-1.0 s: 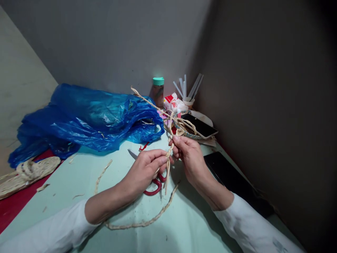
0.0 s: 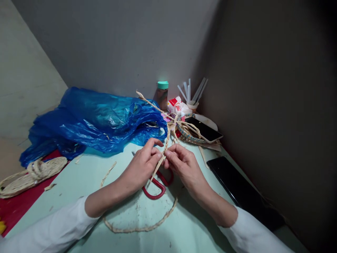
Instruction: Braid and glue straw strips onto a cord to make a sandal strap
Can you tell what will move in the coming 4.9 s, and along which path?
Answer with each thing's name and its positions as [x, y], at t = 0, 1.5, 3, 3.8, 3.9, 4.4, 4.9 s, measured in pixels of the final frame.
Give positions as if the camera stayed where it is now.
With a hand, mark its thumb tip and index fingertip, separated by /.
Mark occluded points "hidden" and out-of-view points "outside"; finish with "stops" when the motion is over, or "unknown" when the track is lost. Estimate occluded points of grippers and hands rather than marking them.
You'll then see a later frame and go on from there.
short braided straw strip: [166, 148] [162, 144] [177, 155] [165, 147] [166, 147] [169, 146] [165, 142]
left hand: [163, 151]/[165, 149] [167, 153]/[163, 160] [175, 166]/[174, 177] [162, 153]/[163, 146] [161, 152]/[164, 151] [166, 164]/[166, 166] [168, 152]/[168, 157]
right hand: [165, 150]/[166, 159] [167, 154]/[164, 157] [179, 139]/[178, 151] [164, 153]/[165, 161] [165, 152]/[167, 160] [167, 150]/[171, 158] [169, 148]/[170, 157]

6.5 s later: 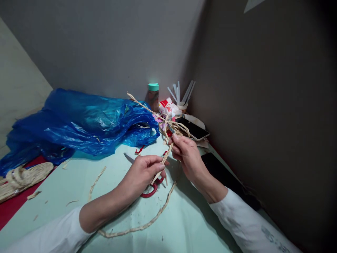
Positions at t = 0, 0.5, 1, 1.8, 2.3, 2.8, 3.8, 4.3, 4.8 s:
short braided straw strip: [167, 153] [159, 145] [154, 144] [158, 146] [164, 140] [154, 143] [152, 146] [159, 148] [170, 154]
left hand: [168, 165]/[166, 174] [158, 153]/[160, 158] [154, 150]/[155, 142] [156, 161]/[158, 159] [159, 156]/[162, 154] [159, 151]/[154, 160] [154, 153]/[153, 159] [159, 153]/[154, 162] [166, 162]/[163, 173]
right hand: [172, 134]/[171, 146] [165, 138]/[161, 144] [152, 150]/[153, 159] [158, 151]/[161, 158] [162, 145]/[165, 153] [158, 152]/[157, 152] [151, 163]/[149, 170] [164, 137]/[162, 146] [174, 135]/[173, 147]

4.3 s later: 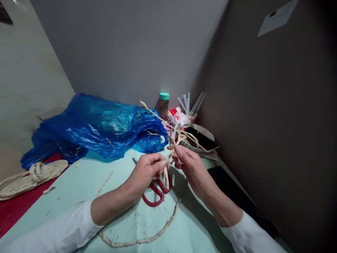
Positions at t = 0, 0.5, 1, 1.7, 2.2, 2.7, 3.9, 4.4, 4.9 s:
short braided straw strip: [170, 156] [180, 163] [169, 150] [170, 151] [168, 154] [168, 150] [163, 152] [164, 148] [164, 149]
left hand: [170, 161]/[164, 170] [176, 171]/[172, 182] [165, 155]/[164, 154] [163, 158]/[164, 163] [166, 168]/[166, 175] [165, 157]/[168, 157] [162, 161]/[159, 168] [166, 157]/[162, 163] [164, 154]/[161, 162]
right hand: [176, 146]/[173, 155] [185, 145]/[183, 156] [161, 162]/[161, 163] [167, 157]/[170, 165] [167, 158]/[168, 166] [168, 156]/[169, 164] [164, 172]/[159, 177] [162, 171]/[160, 173] [163, 160]/[167, 166]

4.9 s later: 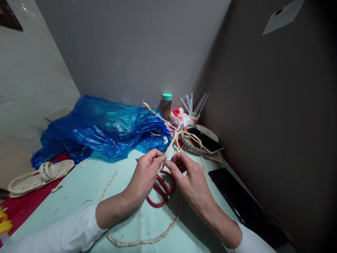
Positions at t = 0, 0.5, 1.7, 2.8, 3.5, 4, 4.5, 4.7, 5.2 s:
short braided straw strip: [168, 150] [175, 152] [174, 152] [168, 151] [165, 153] [166, 148] [180, 161] stops
left hand: [168, 155]/[165, 163] [169, 160]/[173, 163] [171, 158]/[173, 157] [173, 159]/[165, 164] [168, 162]/[165, 166] [169, 157]/[166, 161] [174, 171]/[173, 181] [170, 170]/[172, 181] [175, 169]/[170, 178]
right hand: [166, 161]/[170, 167] [168, 161]/[166, 161] [168, 161]/[173, 161] [170, 166]/[171, 162] [166, 169]/[165, 178] [170, 164]/[166, 164] [181, 153]/[177, 161] [185, 151]/[181, 160] [186, 151]/[181, 158]

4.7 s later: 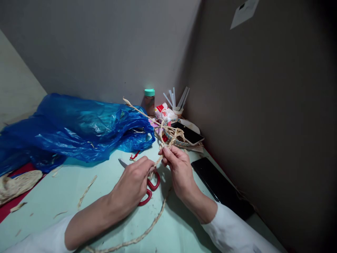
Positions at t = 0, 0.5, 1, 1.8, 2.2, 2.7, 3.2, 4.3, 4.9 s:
short braided straw strip: [162, 157] [163, 156] [163, 158] [164, 155] [153, 144] [148, 141] [151, 144] [153, 150] [148, 158]
left hand: [151, 168]/[154, 178] [156, 166]/[152, 175] [157, 167]/[151, 182] [153, 164]/[147, 178] [141, 148]/[131, 159] [134, 138]/[128, 151] [140, 150]/[141, 159] [150, 161]/[147, 172] [154, 164]/[156, 157]
right hand: [164, 147]/[161, 157] [165, 146]/[162, 154] [165, 147]/[162, 156] [178, 134]/[177, 142] [169, 141]/[165, 141] [164, 147]/[162, 148] [163, 147]/[162, 151] [156, 157]/[152, 162] [152, 164]/[145, 167]

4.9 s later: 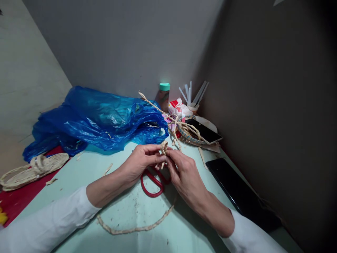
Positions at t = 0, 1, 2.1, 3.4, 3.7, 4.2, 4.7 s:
short braided straw strip: [164, 151] [164, 151] [170, 154] [167, 155] [170, 150] [162, 162] [142, 172]
left hand: [170, 158]/[171, 151] [159, 155]/[164, 162] [166, 159]/[170, 164] [169, 154]/[162, 169] [167, 156]/[168, 167] [148, 156]/[149, 161] [136, 174]/[146, 173]
right hand: [168, 158]/[160, 160] [168, 150]/[163, 144] [177, 144]/[171, 147] [168, 149]/[170, 158] [168, 151]/[167, 156] [160, 160]/[156, 168] [147, 180]/[143, 180]

